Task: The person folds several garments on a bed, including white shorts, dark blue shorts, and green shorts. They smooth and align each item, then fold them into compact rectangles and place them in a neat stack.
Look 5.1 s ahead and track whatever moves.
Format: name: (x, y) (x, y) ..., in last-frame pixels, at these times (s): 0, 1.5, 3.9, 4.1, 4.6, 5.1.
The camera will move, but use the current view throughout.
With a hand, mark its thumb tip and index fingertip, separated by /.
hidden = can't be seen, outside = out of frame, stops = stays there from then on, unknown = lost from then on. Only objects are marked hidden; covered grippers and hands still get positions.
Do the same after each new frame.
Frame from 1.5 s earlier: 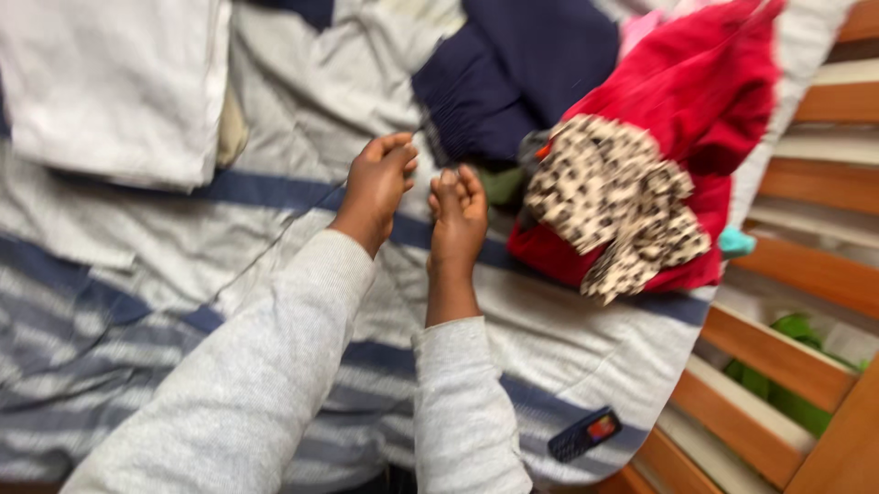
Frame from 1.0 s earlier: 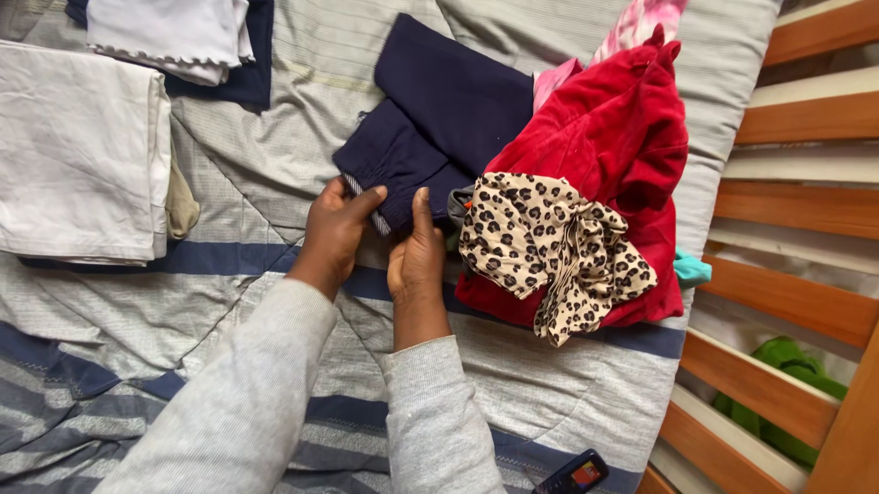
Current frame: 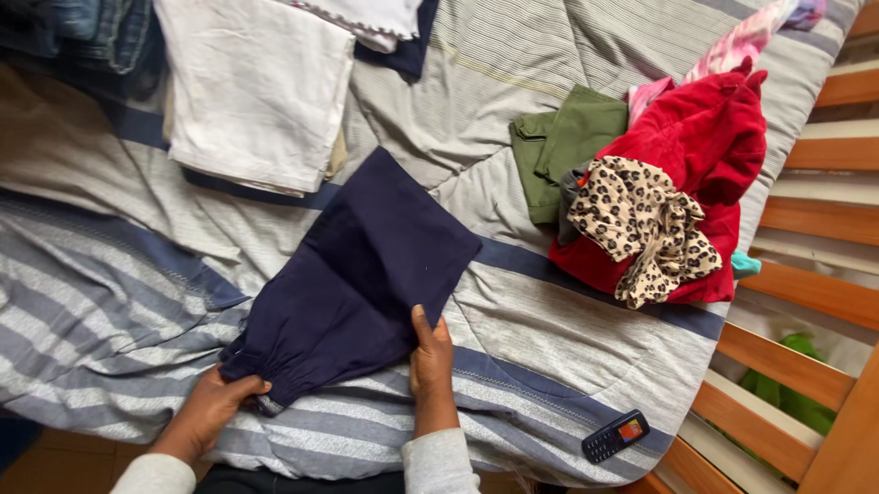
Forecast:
dark blue shorts: (357, 285) (344, 268) stops
left hand: (262, 385)/(259, 371) (318, 291)/(251, 226) unknown
right hand: (419, 308)/(419, 293) (296, 272)/(302, 241) (325, 283)/(341, 258) (333, 304)/(342, 277) (416, 325)/(413, 299) (428, 327)/(425, 305)

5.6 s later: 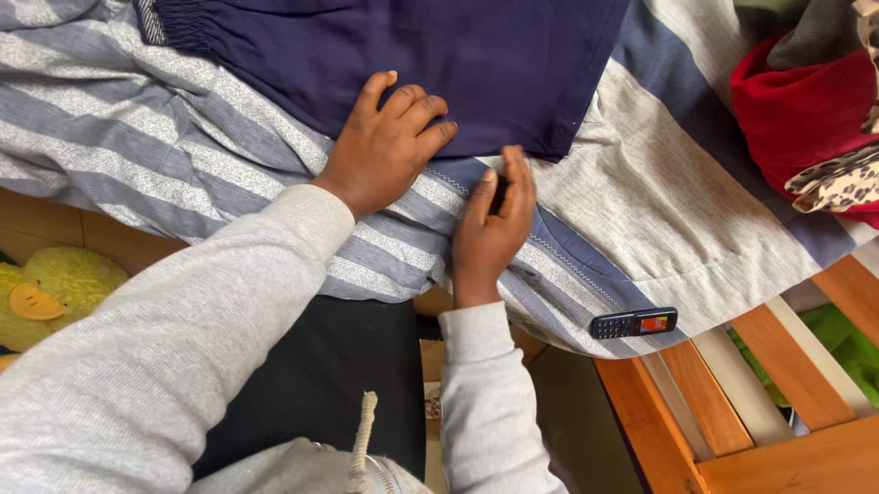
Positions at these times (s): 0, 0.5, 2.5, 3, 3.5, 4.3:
dark blue shorts: (419, 34) (406, 41) (430, 9) (430, 9) (389, 20) (400, 109)
left hand: (433, 137)/(449, 121) (443, 154)/(452, 131) (379, 66)/outside unknown
right hand: (488, 168)/(502, 145) (548, 149)/(529, 142) outside outside outside (492, 229)/(495, 214)

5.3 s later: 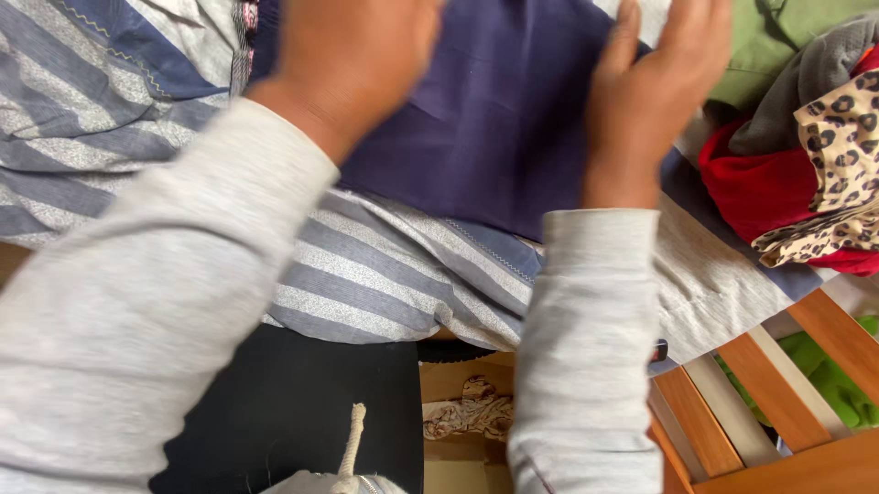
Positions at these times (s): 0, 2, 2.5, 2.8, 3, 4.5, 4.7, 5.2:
dark blue shorts: (474, 103) (481, 75) (474, 58) stops
right hand: (626, 6)/outside (657, 3)/(672, 22) outside (574, 28)/outside (572, 34)/outside (587, 28)/outside (590, 13)/outside (625, 53)/(612, 21)

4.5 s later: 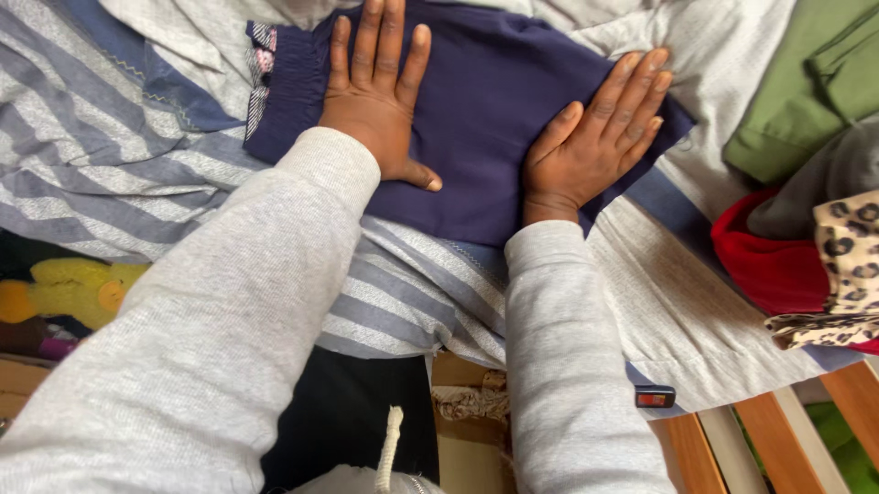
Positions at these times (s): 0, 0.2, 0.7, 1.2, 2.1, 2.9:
left hand: (438, 180)/(423, 20) (427, 178)/(407, 9) (423, 171)/(392, 1) (425, 172)/(397, 3) (446, 180)/(414, 105) (366, 141)/(397, 144)
right hand: (581, 101)/(636, 55) (581, 91)/(632, 49) (616, 136)/(610, 93) (527, 110)/(489, 75) (628, 228)/(608, 186) (630, 261)/(613, 222)

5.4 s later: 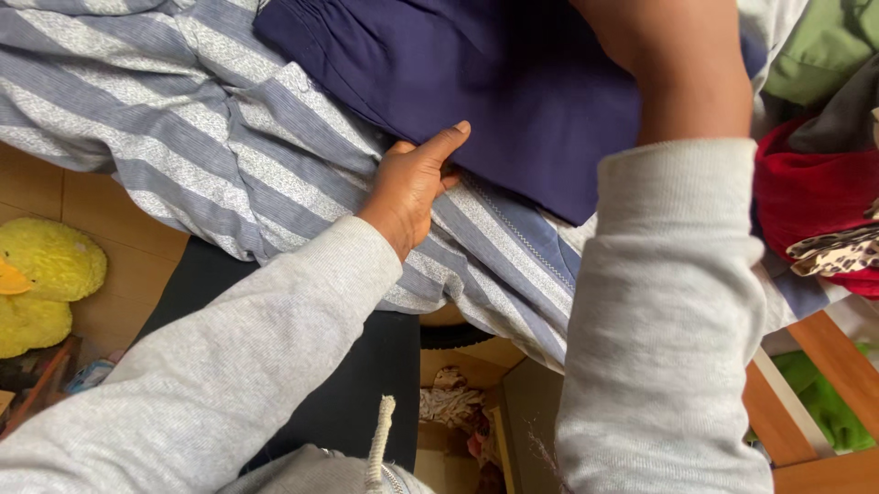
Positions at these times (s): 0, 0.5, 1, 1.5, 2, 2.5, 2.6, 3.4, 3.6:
dark blue shorts: (515, 75) (692, 100) (742, 63) (458, 78) (466, 89) (490, 81) (490, 81) (491, 74) (507, 96)

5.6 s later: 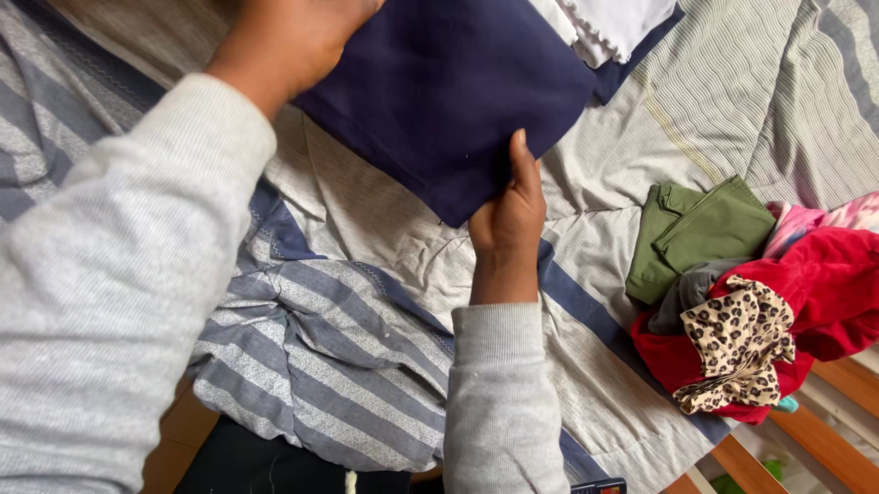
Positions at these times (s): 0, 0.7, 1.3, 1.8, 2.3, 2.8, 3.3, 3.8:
dark blue shorts: (446, 89) (432, 48) (407, 65) (407, 65) (407, 65) (407, 65) (407, 65) hidden
olive green shorts: (698, 233) (698, 233) (698, 233) (698, 233) (698, 233) (698, 233) (681, 241) (616, 297)
right hand: (524, 139)/(506, 117) (518, 55)/(577, 49) (480, 8)/outside outside outside (508, 146)/(523, 120) (662, 268)/(644, 266) (554, 356)/(539, 352)

